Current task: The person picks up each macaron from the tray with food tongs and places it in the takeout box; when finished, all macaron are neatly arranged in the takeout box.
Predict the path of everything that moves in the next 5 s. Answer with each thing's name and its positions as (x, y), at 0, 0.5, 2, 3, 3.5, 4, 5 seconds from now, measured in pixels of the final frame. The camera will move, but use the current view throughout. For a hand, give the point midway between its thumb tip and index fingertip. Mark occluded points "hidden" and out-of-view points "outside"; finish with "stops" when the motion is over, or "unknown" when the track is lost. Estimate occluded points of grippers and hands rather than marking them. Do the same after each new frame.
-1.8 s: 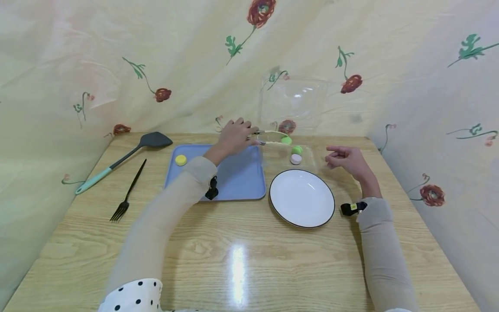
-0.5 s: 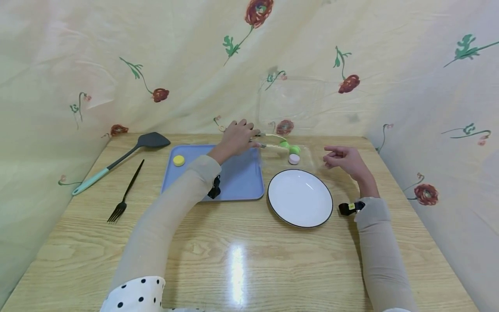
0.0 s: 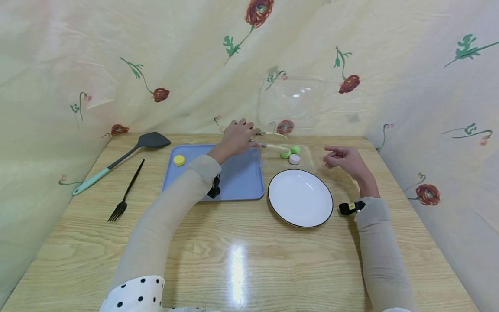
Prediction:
cream-tipped food tongs: (263, 140) (258, 137) (187, 161) (175, 170) (175, 171) (177, 171) (185, 170)
left hand: (269, 138) (263, 135) (188, 161) (179, 169) (179, 170) (181, 171) (189, 169)

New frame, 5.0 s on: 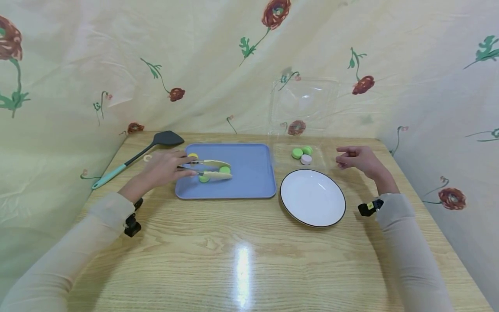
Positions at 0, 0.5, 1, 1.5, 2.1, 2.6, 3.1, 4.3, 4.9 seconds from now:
cream-tipped food tongs: (200, 168) (204, 164) (214, 156) (234, 139) (240, 138) (237, 143) (233, 154) (235, 161) (235, 162)
green macaron: (225, 171) (228, 166) (237, 157) (258, 156) (259, 166) stops
left hand: (204, 168) (207, 164) (216, 155) (235, 141) (242, 139) (239, 144) (236, 154) (238, 160) (238, 161)

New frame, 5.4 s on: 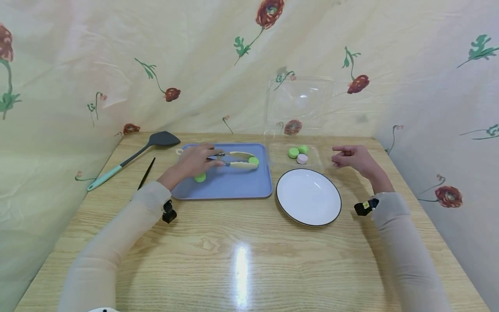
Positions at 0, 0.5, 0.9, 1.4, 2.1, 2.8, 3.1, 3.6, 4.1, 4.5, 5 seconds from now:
cream-tipped food tongs: (229, 159) (232, 146) (247, 139) (259, 136) (266, 136) (268, 138) (268, 139) (268, 139) (267, 139) (267, 137) (261, 134)
green macaron: (253, 161) (258, 148) (272, 141) (283, 139) (288, 139) (287, 141) (287, 141) (287, 141) (285, 148) stops
left hand: (232, 158) (234, 146) (248, 139) (261, 136) (270, 136) (271, 138) (272, 138) (272, 138) (272, 138) (271, 137) (264, 136)

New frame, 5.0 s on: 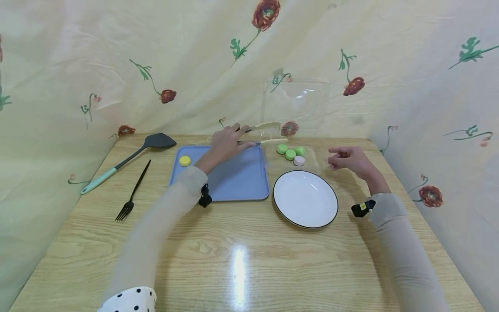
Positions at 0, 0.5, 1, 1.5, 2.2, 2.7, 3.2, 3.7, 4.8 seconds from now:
cream-tipped food tongs: (257, 135) (226, 141) (193, 152) (175, 166) (168, 175) (169, 175) (169, 175) (170, 175) (177, 167)
green macaron: hidden (194, 178) (194, 178) (194, 178) (194, 178) (194, 178) (194, 178) (194, 176) (201, 167)
left hand: (259, 137) (229, 143) (195, 153) (180, 167) (168, 175) (168, 175) (170, 175) (170, 174) (177, 166)

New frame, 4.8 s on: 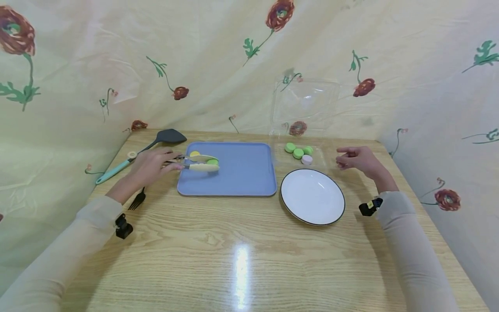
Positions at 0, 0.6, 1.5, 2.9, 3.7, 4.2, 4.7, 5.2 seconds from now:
cream-tipped food tongs: (189, 162) (207, 146) (247, 141) (274, 143) (276, 148) stops
green macaron: (212, 163) (231, 148) (270, 145) (293, 150) (293, 155) (293, 156) stops
left hand: (189, 161) (209, 146) (250, 140) (276, 143) (279, 147) stops

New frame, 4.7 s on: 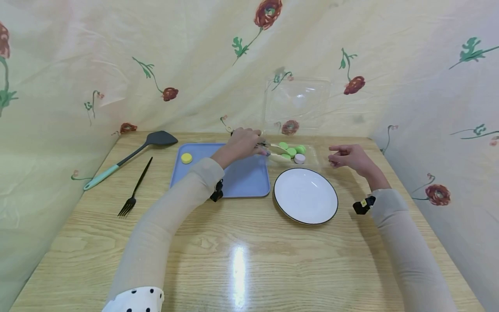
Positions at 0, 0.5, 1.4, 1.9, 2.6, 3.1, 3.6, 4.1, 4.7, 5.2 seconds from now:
cream-tipped food tongs: (270, 149) (271, 148) (266, 145) (256, 139) (237, 140) (212, 142) (185, 148) (167, 156) stops
left hand: (274, 149) (274, 147) (270, 144) (259, 138) (240, 142) (215, 144) (188, 150) (169, 158) (165, 160) (166, 161)

